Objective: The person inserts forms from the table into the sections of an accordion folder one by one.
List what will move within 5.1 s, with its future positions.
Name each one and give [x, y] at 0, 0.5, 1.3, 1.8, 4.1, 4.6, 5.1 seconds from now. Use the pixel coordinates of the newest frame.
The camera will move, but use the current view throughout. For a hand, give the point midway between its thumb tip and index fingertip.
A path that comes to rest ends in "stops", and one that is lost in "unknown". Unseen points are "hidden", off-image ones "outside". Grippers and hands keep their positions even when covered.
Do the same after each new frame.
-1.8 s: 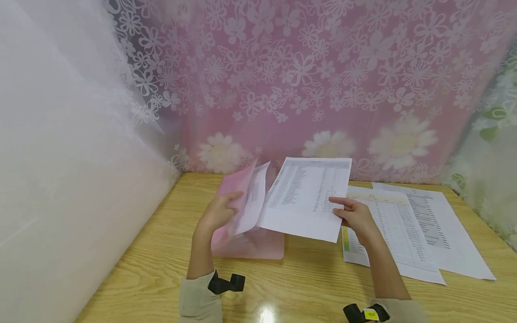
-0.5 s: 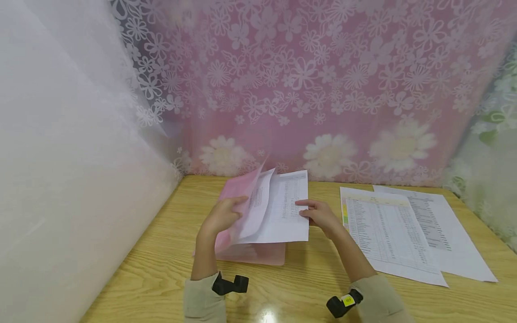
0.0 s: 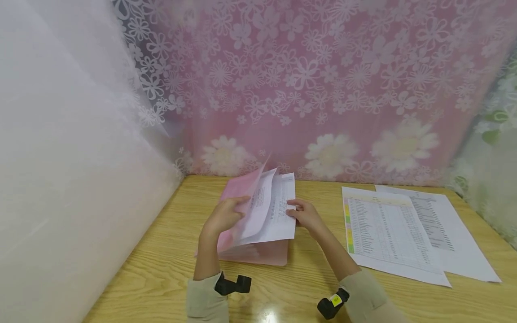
right hand: [293, 206] [293, 207] [279, 208] [313, 200] unknown

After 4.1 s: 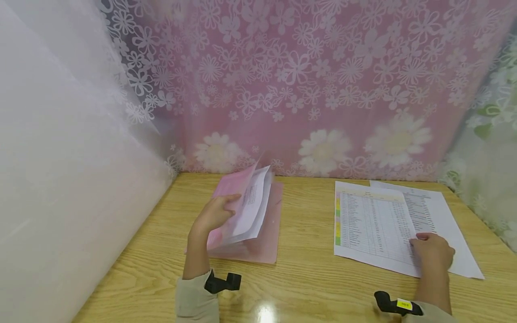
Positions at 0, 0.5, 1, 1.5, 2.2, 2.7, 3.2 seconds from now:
form with yellow and green stripe: hidden [375, 224] [376, 226] [374, 223] [347, 215] [336, 215] [329, 212]

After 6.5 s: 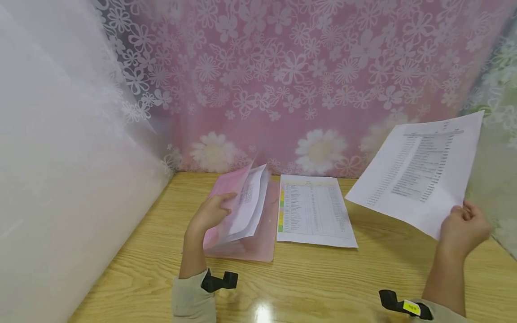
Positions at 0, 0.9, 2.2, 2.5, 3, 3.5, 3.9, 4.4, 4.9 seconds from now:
white form with dark text column: [420, 170] [328, 184] [304, 199] [302, 199] [299, 198] [296, 196] [294, 195] [293, 195] [286, 197]
right hand: [462, 203] [373, 196] [347, 201] [345, 201] [342, 201] [338, 201] [337, 201] [335, 201] [327, 203]

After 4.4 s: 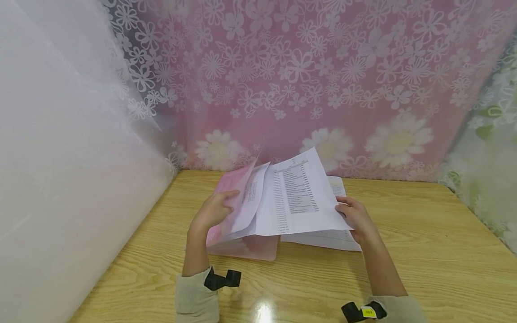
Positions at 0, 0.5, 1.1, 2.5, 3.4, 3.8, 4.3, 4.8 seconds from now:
white form with dark text column: [298, 195] [291, 196] [283, 196] [262, 200] [255, 206] [254, 206] [255, 206] [260, 205]
right hand: [340, 201] [332, 203] [321, 204] [285, 203] [267, 205] [265, 204] [267, 204] [282, 202]

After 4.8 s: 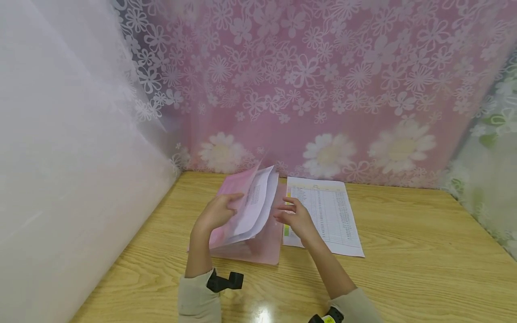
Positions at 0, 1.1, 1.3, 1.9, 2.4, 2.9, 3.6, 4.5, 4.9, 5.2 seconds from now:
form with yellow and green stripe: [320, 214] [320, 214] [320, 214] [321, 213] [321, 213] [320, 213] [321, 209] [323, 216] [325, 214] [329, 207]
right hand: [286, 205] [366, 218] [365, 221] [358, 224] [358, 224] [358, 224] [355, 225] [359, 227] [354, 228] [358, 220]

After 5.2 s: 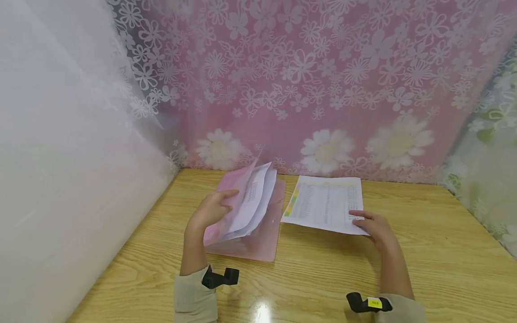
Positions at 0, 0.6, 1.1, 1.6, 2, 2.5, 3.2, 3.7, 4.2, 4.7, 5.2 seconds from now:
form with yellow and green stripe: [326, 204] [316, 193] [305, 196] [300, 200] [295, 199] [288, 201] [278, 206] [273, 211] [277, 210] stops
right hand: [355, 216] [347, 205] [336, 206] [334, 207] [329, 207] [319, 209] [297, 213] [288, 217] [300, 212] [294, 216] [291, 218]

